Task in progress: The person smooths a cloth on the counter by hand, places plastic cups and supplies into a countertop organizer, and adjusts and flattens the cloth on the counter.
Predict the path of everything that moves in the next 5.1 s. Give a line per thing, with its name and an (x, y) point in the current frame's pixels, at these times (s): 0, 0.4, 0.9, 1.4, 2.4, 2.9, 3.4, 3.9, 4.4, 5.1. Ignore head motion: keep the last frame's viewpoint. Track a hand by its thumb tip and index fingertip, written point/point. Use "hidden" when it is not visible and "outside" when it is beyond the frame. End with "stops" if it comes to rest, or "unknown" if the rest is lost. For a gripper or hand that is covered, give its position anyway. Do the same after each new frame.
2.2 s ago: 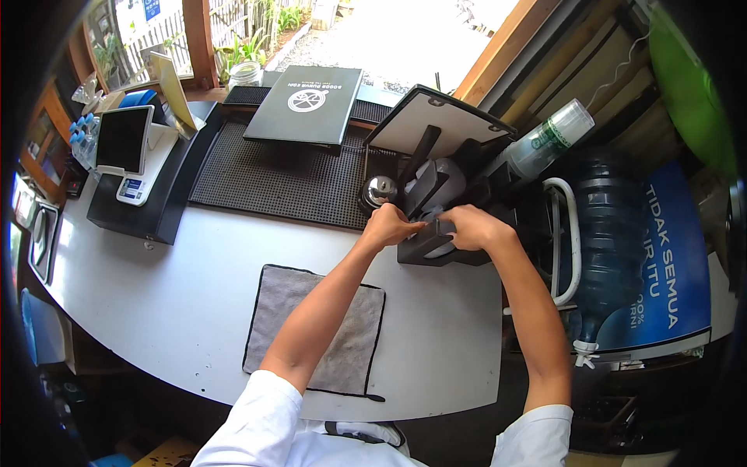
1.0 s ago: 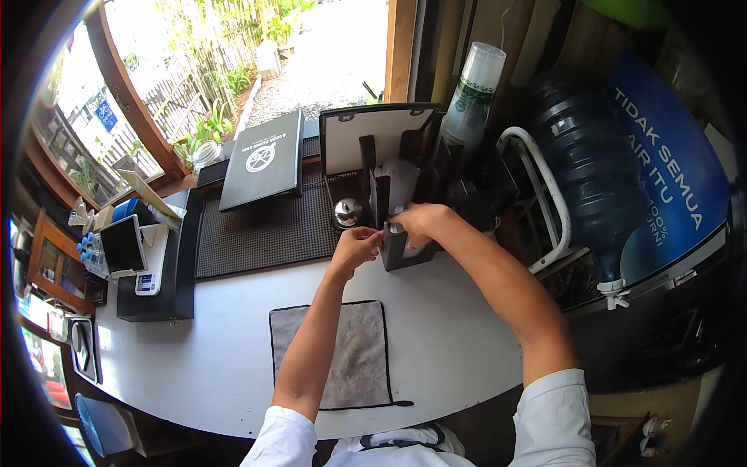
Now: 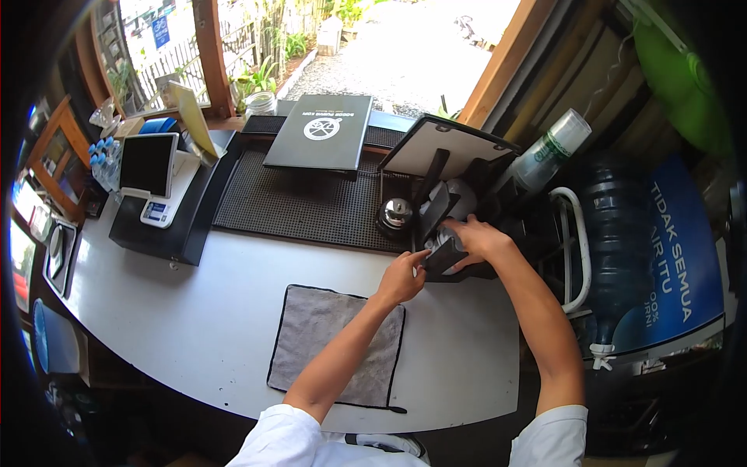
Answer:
left hand: (421, 269)/(428, 251) (415, 269)/(424, 249) (417, 271)/(424, 251) (418, 271)/(425, 249) (418, 273)/(426, 252) (440, 242)/(422, 251) (432, 245)/(426, 252) (434, 239)/(425, 250) (426, 228)/(421, 232) (423, 210)/(432, 189)
right hand: (458, 272)/(443, 222) (466, 276)/(442, 226) (453, 279)/(456, 233) (463, 274)/(442, 231) (456, 271)/(451, 239) (471, 264)/(472, 246) (465, 260)/(462, 246) (450, 251)/(454, 231) (479, 203)/(475, 194) (459, 217)/(446, 180)

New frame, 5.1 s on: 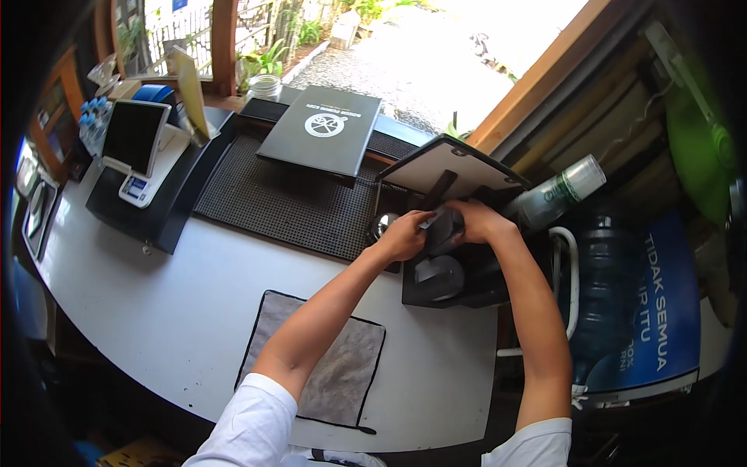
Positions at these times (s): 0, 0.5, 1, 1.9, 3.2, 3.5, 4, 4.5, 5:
right hand: (456, 244)/(448, 202) (449, 253)/(442, 205) (452, 250)/(455, 209) (453, 226)/(460, 201) (443, 251)/(442, 202) (444, 250)/(446, 205) (441, 253)/(451, 201) (449, 247)/(456, 213) (459, 242)/(462, 203)

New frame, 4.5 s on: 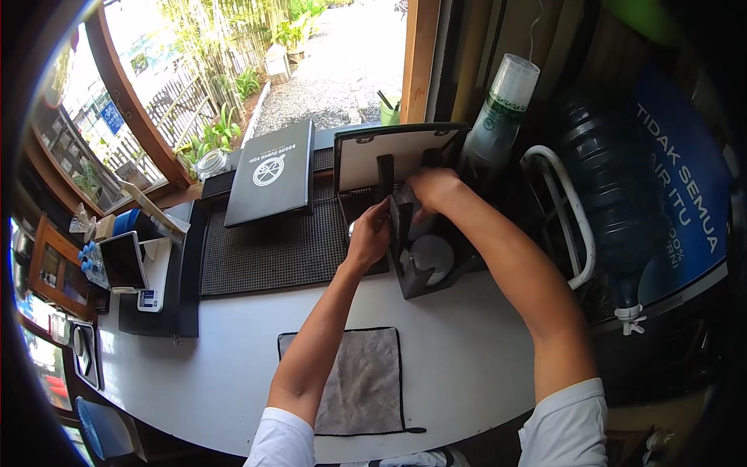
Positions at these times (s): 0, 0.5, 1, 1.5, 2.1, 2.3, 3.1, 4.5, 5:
gray cloth with black trim: (342, 381) (342, 381) (339, 382) (383, 391) (363, 376) (383, 385) (440, 364) hidden (464, 349)
left hand: (386, 218)/(389, 197) (383, 218)/(384, 201) (349, 383)/(321, 360) (392, 406)/(386, 368) (385, 390)/(353, 360) (406, 396)/(374, 369) (458, 371)/(445, 340) unknown
right hand: (420, 226)/(416, 188) (427, 217)/(412, 178) (435, 371)/(422, 360) (459, 358)/(455, 345) (484, 212)/(494, 197) (472, 215)/(481, 197) (497, 341)/(494, 316) unknown

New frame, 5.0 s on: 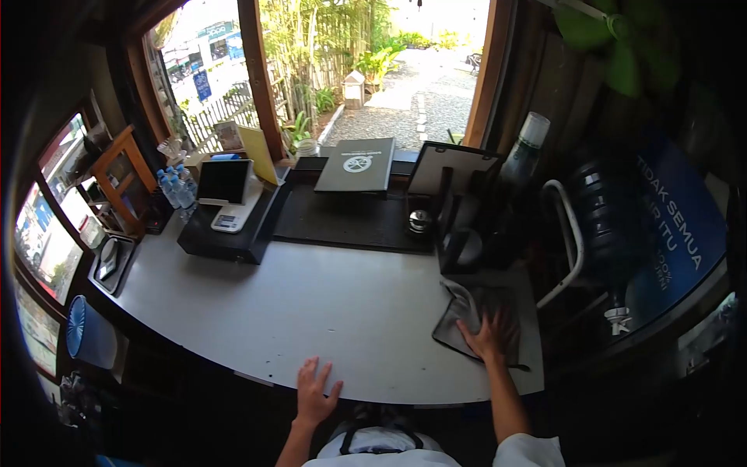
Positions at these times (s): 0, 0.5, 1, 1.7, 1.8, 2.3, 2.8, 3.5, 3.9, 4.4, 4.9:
gray cloth with black trim: (479, 323) (496, 316) (467, 341) (348, 304) (310, 324) (295, 308) (311, 314) (317, 298) (403, 351) (440, 318) (416, 312)
left hand: (340, 384)/(328, 364) (348, 373)/(337, 358) (354, 372)/(344, 356) (300, 340)/(300, 334) (295, 334)/(295, 324) (326, 287)/(313, 262) (335, 308)/(318, 274) (355, 298)/(333, 270) (423, 367)/(430, 343) (401, 353)/(397, 335) (320, 345)/(318, 337)
right hand: (450, 329)/(477, 307) (472, 320)/(494, 301) (460, 329)/(473, 312) (328, 301)/(345, 275) (294, 331)/(300, 302) (340, 361)/(340, 361) (335, 374)/(336, 372) (401, 343)/(402, 339) (419, 332)/(423, 320) (435, 317)/(442, 294) (381, 315)/(403, 285)

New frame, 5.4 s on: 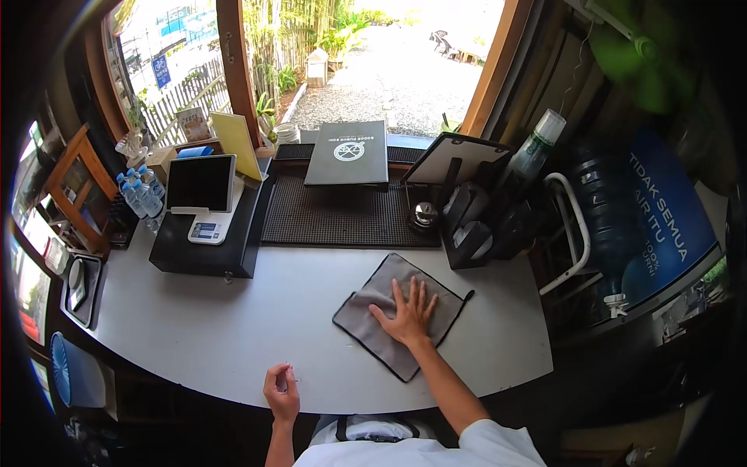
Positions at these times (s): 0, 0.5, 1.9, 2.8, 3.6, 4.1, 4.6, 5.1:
gray cloth with black trim: (400, 314) (388, 321) (462, 343) (471, 332) (429, 352) (383, 345) (363, 328) (378, 324)
left hand: (289, 371)/(289, 367) (285, 379)/(284, 373) (335, 444)/(330, 448) (349, 448)/(343, 452) (453, 359)/(438, 327) (403, 352)/(394, 318) (384, 336)/(372, 303) (400, 314)/(374, 283)
right hand: (367, 316)/(390, 284) (349, 324)/(379, 295) (435, 351)/(447, 322) (448, 337)/(460, 306) (470, 413)/(468, 411) (445, 401)/(443, 399) (444, 393)/(442, 389) (476, 385)/(473, 382)

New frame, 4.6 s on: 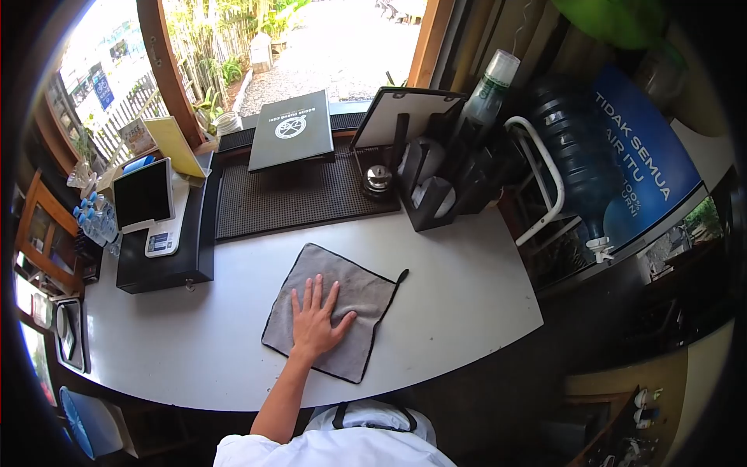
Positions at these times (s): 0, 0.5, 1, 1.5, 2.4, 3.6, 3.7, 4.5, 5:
gray cloth with black trim: (330, 311) (346, 304) (417, 310) (479, 281) (492, 316) (367, 295) (326, 334) (323, 282) (258, 354)
left hand: (354, 316)/(335, 283) (367, 289)/(334, 261) (441, 311)/(417, 273) (504, 291)/(495, 255) (441, 327)/(442, 316) (281, 387)/(280, 384) (280, 384)/(280, 381) (240, 371)/(241, 368) (253, 374)/(245, 362)
right hand: (430, 365)/(427, 361) (463, 351)/(460, 348) (478, 390)/(475, 390) (474, 409)/(468, 410) (479, 307)/(499, 287) (340, 302)/(359, 267) (315, 335)/(315, 296) (282, 300)/(291, 264) (268, 322)/(265, 309)

